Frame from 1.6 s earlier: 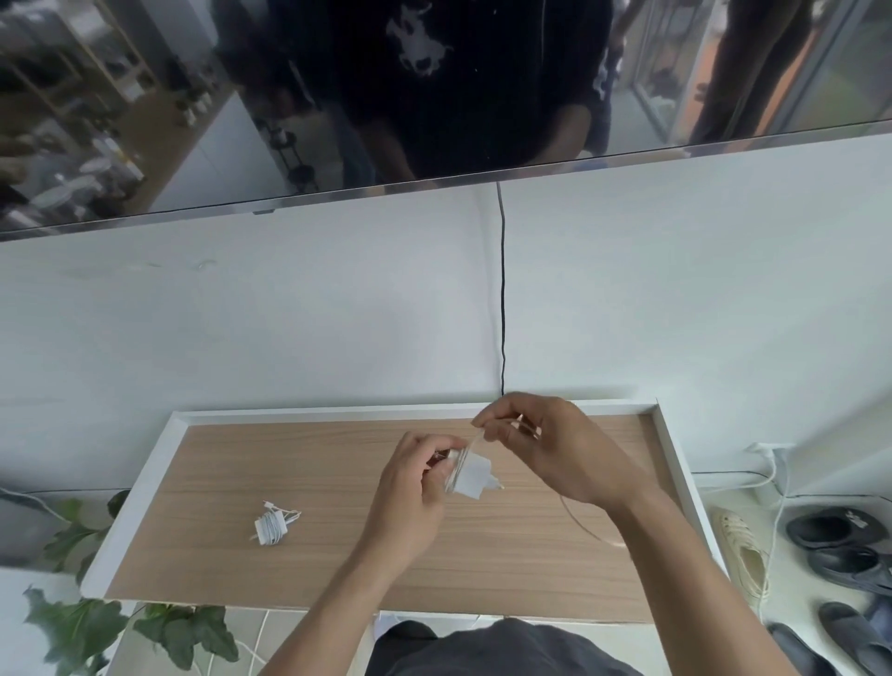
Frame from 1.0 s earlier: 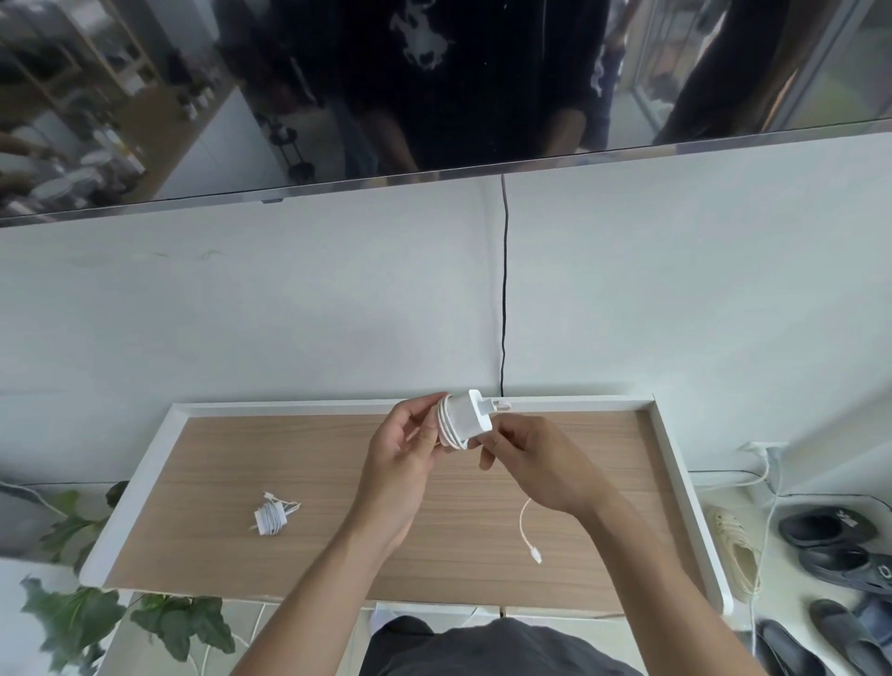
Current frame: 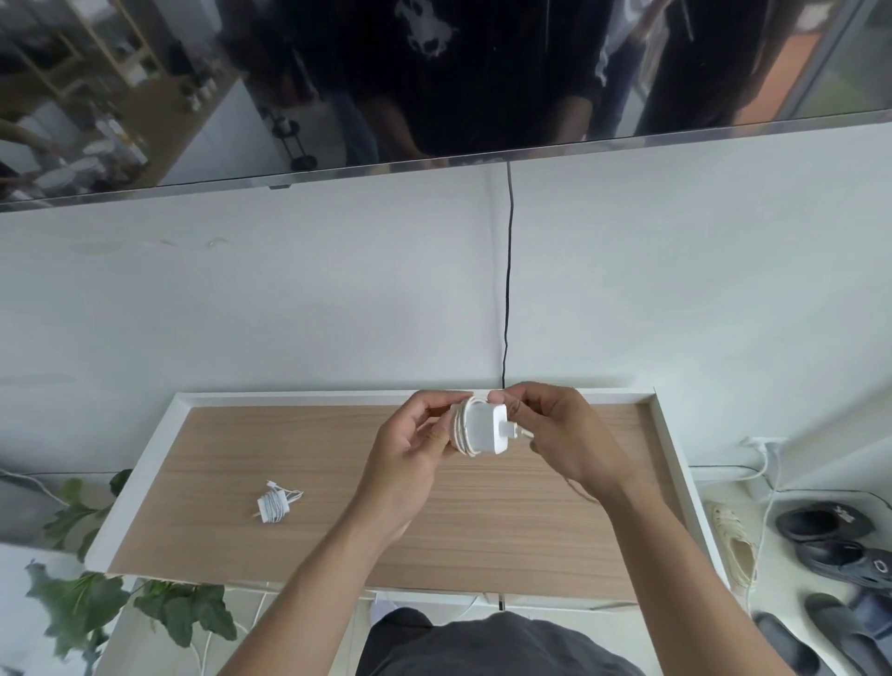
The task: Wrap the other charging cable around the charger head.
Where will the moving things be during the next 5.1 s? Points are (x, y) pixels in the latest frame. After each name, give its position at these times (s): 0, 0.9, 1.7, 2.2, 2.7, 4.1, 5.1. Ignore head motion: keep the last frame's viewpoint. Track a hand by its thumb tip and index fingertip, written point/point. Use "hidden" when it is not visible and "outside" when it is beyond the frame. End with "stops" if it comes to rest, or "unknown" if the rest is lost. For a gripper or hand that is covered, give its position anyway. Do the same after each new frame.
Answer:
white charger with cable: (479, 428) (480, 436) (464, 405) (468, 411) (467, 416) (457, 411) (434, 403)
left hand: (452, 415)/(464, 400) (455, 419)/(477, 406) (458, 423)/(464, 384) (459, 436)/(475, 395) (454, 435)/(467, 403) (447, 415)/(453, 396) (432, 410)/(435, 391)
right hand: (499, 393)/(497, 413) (505, 396)/(501, 403) (524, 399)/(498, 392) (515, 401)/(504, 395) (509, 420)/(494, 414) (499, 394)/(502, 389) (483, 415)/(486, 416)

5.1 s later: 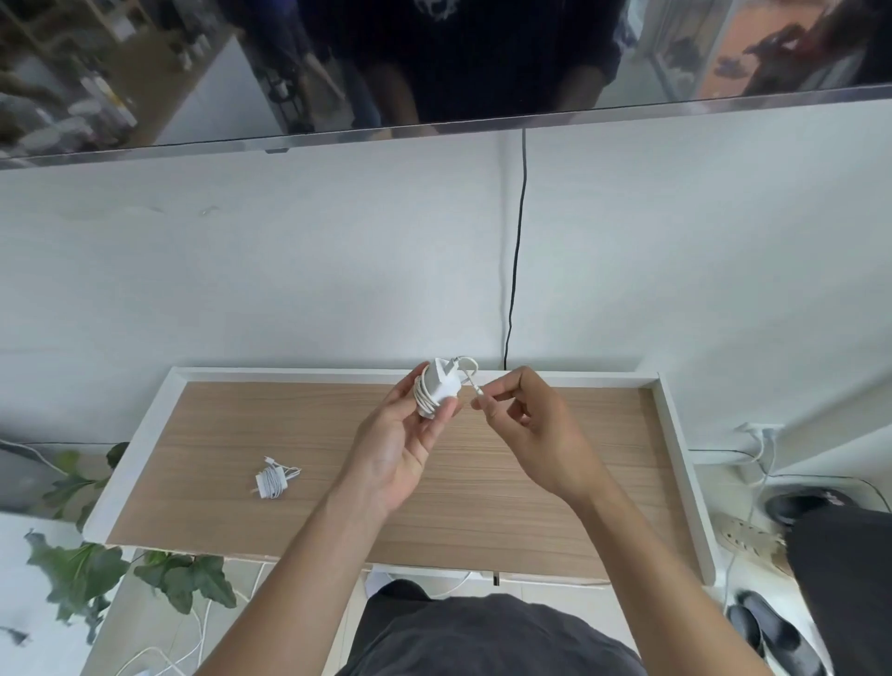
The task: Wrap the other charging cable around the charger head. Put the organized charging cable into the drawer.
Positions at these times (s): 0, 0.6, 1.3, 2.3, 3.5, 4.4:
white charger with cable: (438, 386) (449, 395) (462, 404) (420, 414) (346, 463) (361, 467)
left hand: (435, 393)/(439, 374) (438, 404)/(441, 378) (440, 421)/(452, 390) (386, 423)/(407, 398) (313, 474)/(334, 457) (329, 485)/(338, 461)
right hand: (488, 400)/(492, 401) (480, 415)/(487, 408) (495, 420)/(483, 415) (443, 425)/(426, 416) (357, 462)/(355, 461) (373, 483)/(375, 473)

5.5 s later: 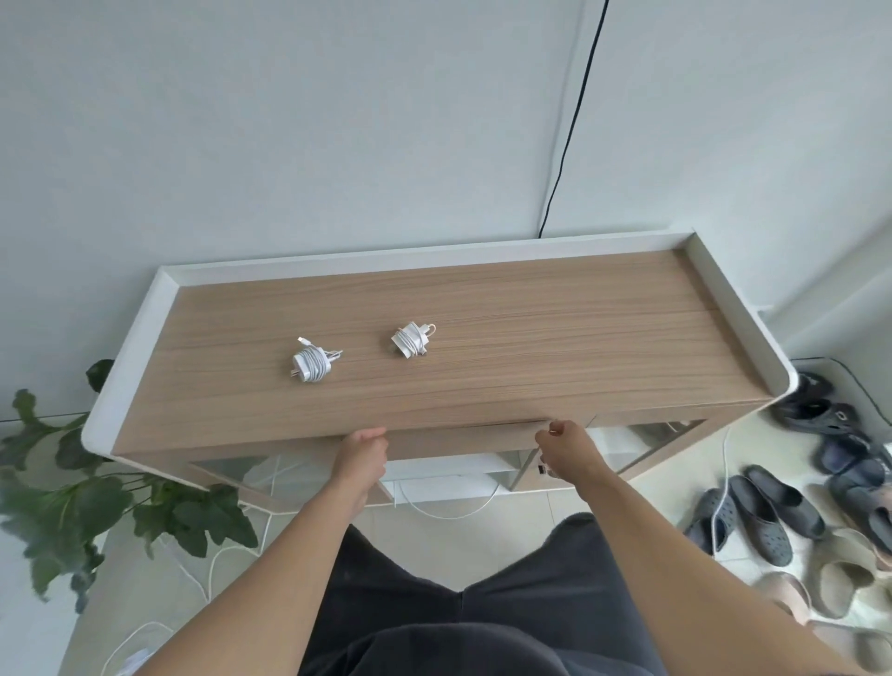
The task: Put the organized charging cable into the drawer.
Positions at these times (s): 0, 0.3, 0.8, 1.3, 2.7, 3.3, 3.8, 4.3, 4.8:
white charger with cable: (411, 340) (411, 340) (411, 340) (411, 340) (411, 340) (407, 341) (440, 380) (477, 439) (488, 454)
white charger with coiled cable: (312, 364) (312, 364) (312, 364) (312, 364) (311, 357) (312, 354) (361, 386) (417, 448) (415, 450)
white drawer with wooden front: (453, 440) (453, 440) (450, 438) (447, 447) (453, 499) stops
left hand: (387, 449)/(392, 438) (367, 456)/(368, 450) (354, 461)/(355, 459) (353, 448)/(353, 443) (327, 371)/(296, 349) (330, 374)/(317, 356) (382, 411)/(367, 389) (437, 472)/(422, 445) (428, 477)/(414, 453)
right hand: (541, 435)/(547, 429) (537, 441)/(540, 439) (542, 445)/(555, 427) (548, 426)/(551, 422) (424, 357)/(438, 325) (408, 360)/(406, 325) (436, 400)/(442, 364) (468, 461)/(481, 425) (479, 472)/(495, 442)

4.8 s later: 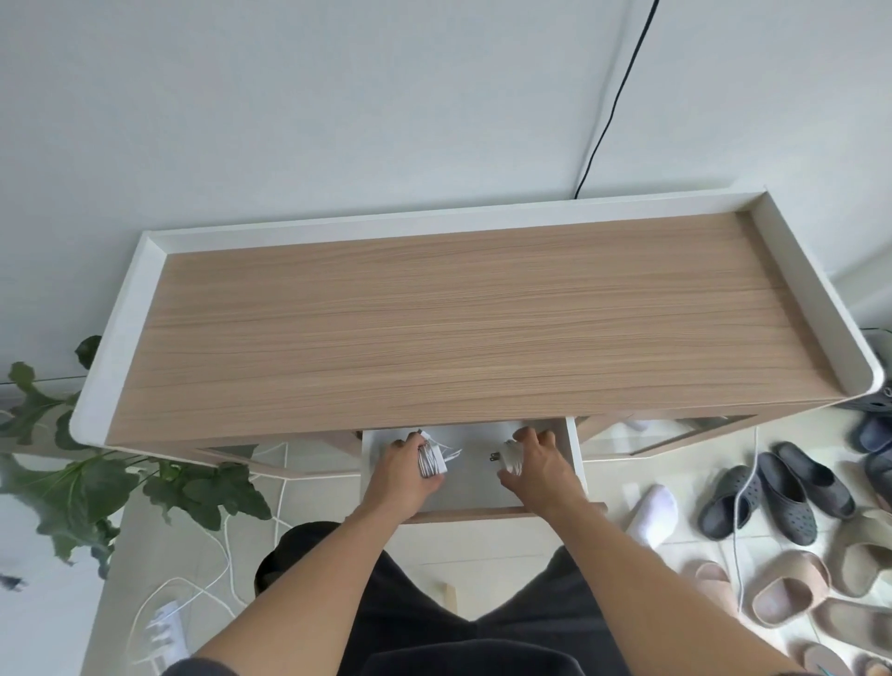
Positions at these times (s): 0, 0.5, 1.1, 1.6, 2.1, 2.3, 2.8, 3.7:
white charger with cable: (511, 456) (497, 440) (496, 457) (490, 468) (490, 468) hidden hidden hidden
white charger with coiled cable: (431, 459) (431, 439) (424, 458) (418, 480) (418, 480) (418, 480) hidden hidden
white drawer with wooden front: (472, 492) (472, 492) (472, 492) (469, 490) (468, 465) (465, 452) hidden hidden
left hand: (444, 474)/(429, 446) (437, 463)/(426, 438) (443, 460)/(434, 434) (455, 536)/(422, 409) (446, 493)/(423, 402) (444, 463)/(423, 392) (439, 393)/(419, 350) (434, 318)/(414, 282)
right hand: (500, 470)/(518, 436) (491, 460)/(506, 425) (479, 467)/(499, 435) (471, 510)/(488, 404) (471, 486)/(487, 396) (476, 460)/(491, 388) (491, 387)/(497, 350) (476, 301)/(500, 266)

